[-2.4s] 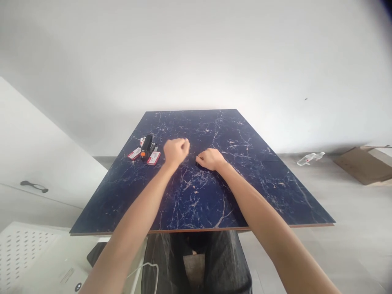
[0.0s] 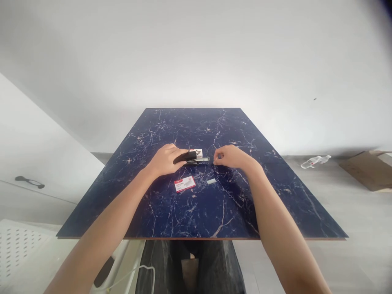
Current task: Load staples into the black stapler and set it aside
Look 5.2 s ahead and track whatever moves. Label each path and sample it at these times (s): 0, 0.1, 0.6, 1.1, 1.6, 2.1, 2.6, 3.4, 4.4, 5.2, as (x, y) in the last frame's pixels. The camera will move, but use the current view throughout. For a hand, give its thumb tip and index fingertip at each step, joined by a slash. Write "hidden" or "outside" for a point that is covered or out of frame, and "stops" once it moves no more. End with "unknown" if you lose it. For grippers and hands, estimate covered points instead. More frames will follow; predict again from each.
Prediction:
silver strip of staples: (211, 181) (211, 181) (202, 170) (206, 150) (206, 152) (204, 155) (202, 160) (202, 161) hidden hidden
right hand: (214, 163)/(215, 162) (215, 168)/(216, 166) (208, 172)/(208, 172) (206, 152)/(207, 151) (209, 155)/(208, 152) (205, 156)/(207, 154) (203, 162)/(201, 159) (202, 164)/(201, 161) (205, 162)/(202, 156) (215, 167)/(213, 169)

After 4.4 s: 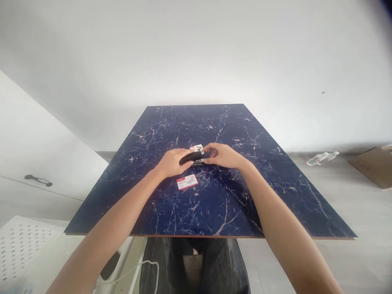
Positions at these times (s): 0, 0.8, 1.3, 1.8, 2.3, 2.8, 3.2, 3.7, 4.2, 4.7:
black stapler with orange button: (192, 158) (192, 156) (190, 155) (195, 159) (198, 160) stops
red and white staple box: (187, 182) (187, 182) (187, 182) (187, 182) (187, 182) (187, 182) (187, 182) (187, 182) (213, 196) (186, 164)
red and white staple box: hidden hidden hidden (174, 152) (182, 152) (185, 167) (188, 169) stops
left hand: (191, 161)/(194, 151) (191, 161)/(194, 150) (192, 157)/(194, 148) (190, 150)/(192, 157) (184, 150)/(184, 152) (186, 158)/(187, 161) (189, 180)/(196, 160) (195, 186)/(194, 173) (213, 207)/(212, 181) (183, 169)/(185, 150)
right hand: (207, 160)/(205, 154) (218, 165)/(215, 166) (202, 165)/(203, 166) (209, 159)/(213, 159) (207, 160)/(215, 156) (205, 158)/(213, 158) (203, 160)/(211, 160) (204, 159)/(212, 160) (205, 159)/(212, 160) (207, 160)/(211, 162)

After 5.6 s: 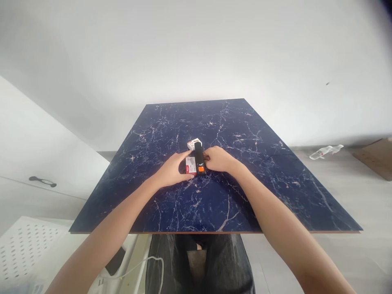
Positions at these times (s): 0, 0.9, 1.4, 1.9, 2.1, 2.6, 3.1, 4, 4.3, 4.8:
opened white staple box: (193, 145) (193, 145) (194, 144) (190, 150) (190, 152) stops
left hand: (193, 176)/(192, 151) (192, 176)/(191, 149) (182, 152)/(193, 148) (182, 154)/(189, 152) (181, 156)/(189, 154) (189, 170)/(190, 146) (190, 179)/(191, 147) (191, 180)/(192, 147) (192, 179)/(191, 147) (192, 177)/(192, 146)
right hand: (207, 162)/(208, 165) (207, 162)/(208, 165) (207, 162)/(208, 166) (207, 161)/(208, 164) (207, 160)/(208, 164) (208, 160)/(208, 163) (207, 161)/(207, 163) (208, 159)/(206, 161) (207, 151)/(203, 137) (198, 161)/(202, 134)

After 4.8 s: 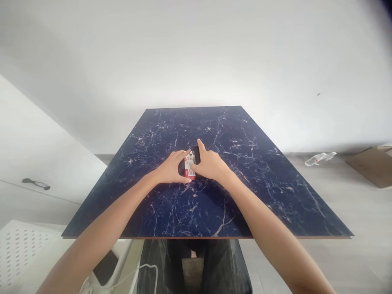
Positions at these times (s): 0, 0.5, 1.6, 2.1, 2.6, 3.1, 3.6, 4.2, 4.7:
black stapler with orange button: (197, 156) (256, 141) (277, 146) (277, 146) (277, 146) (277, 146) (277, 146) (277, 146) (276, 142)
red and white staple box: (190, 171) (250, 152) (268, 154) (268, 154) (268, 154) (268, 154) (268, 154) (268, 154) (264, 152)
red and white staple box: (191, 178) (251, 158) (269, 160) (269, 160) (269, 160) (269, 160) (269, 160) (269, 160) (263, 157)
opened white staple box: (189, 158) (247, 142) (262, 144) stops
left hand: (189, 181)/(190, 150) (252, 161)/(246, 134) (195, 158)/(197, 151) (197, 165)/(200, 154) (200, 164)/(200, 155) (200, 165)/(199, 155) (200, 165)/(200, 156) (196, 159)/(196, 149) (118, 146)/(113, 137)
right hand: (195, 166)/(200, 139) (253, 146)/(258, 139) (192, 163)/(199, 146) (194, 164)/(195, 154) (198, 159)/(196, 155) (198, 157)/(195, 155) (199, 157)/(195, 156) (241, 139)/(238, 137) (273, 147)/(280, 142)

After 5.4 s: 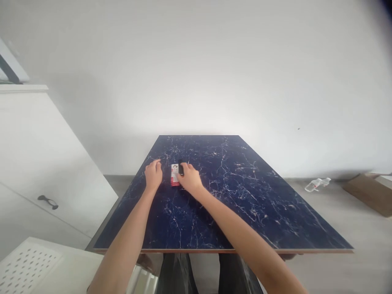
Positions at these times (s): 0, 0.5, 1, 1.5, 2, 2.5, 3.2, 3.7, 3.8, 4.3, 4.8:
black stapler with orange button: (181, 170) (170, 171) (171, 170) (171, 166) (184, 169) (177, 163) (172, 165) (174, 164) (176, 166) (167, 165) (165, 163)
red and white staple box: (175, 178) hidden hidden hidden hidden hidden hidden hidden hidden (161, 179) (182, 175)
red and white staple box: (175, 185) hidden hidden hidden (157, 181) hidden hidden hidden hidden hidden (157, 183)
opened white staple box: (175, 168) (168, 167) (160, 166) (158, 168) stops
left hand: (158, 163)/(161, 161) (161, 162)/(164, 157) (166, 160)/(164, 166) (170, 165)/(167, 161) (178, 172)/(185, 167) (177, 169)/(175, 159) (172, 168)/(172, 162) (173, 167)/(169, 162) (168, 168)/(165, 165) (158, 167)/(157, 161) (184, 177)/(179, 165)
right hand: (181, 172)/(182, 165) (183, 168)/(180, 168) (167, 183)/(170, 189) (169, 188)/(172, 190) (195, 162)/(192, 161) (193, 162)/(190, 161) (176, 166)/(174, 166) (182, 164)/(180, 159) (182, 165)/(180, 161) (171, 170)/(169, 162) (203, 161)/(200, 163)

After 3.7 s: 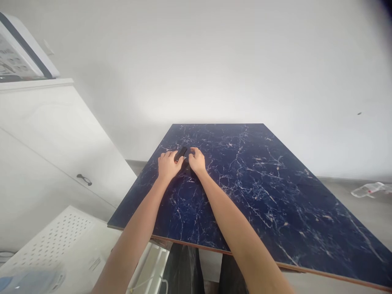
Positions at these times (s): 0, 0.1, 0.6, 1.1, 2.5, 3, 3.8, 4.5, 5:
black stapler with orange button: (181, 154) (183, 157) (173, 156) (172, 154) (173, 157) (173, 157) (173, 157) (177, 153) (211, 168)
red and white staple box: hidden hidden (167, 170) (189, 167) (187, 163) (187, 163) (187, 163) (187, 163) (215, 181)
left hand: (180, 158)/(177, 152) (175, 159)/(173, 155) (165, 157)/(164, 151) (191, 168)/(187, 156) (225, 180)/(224, 171) (224, 179)/(224, 171) (221, 174)/(221, 170) (179, 156)/(176, 155) (207, 166)/(208, 160)
right hand: (191, 156)/(189, 149) (191, 156)/(188, 152) (177, 161)/(176, 152) (213, 153)/(209, 155) (227, 170)/(221, 165) stops

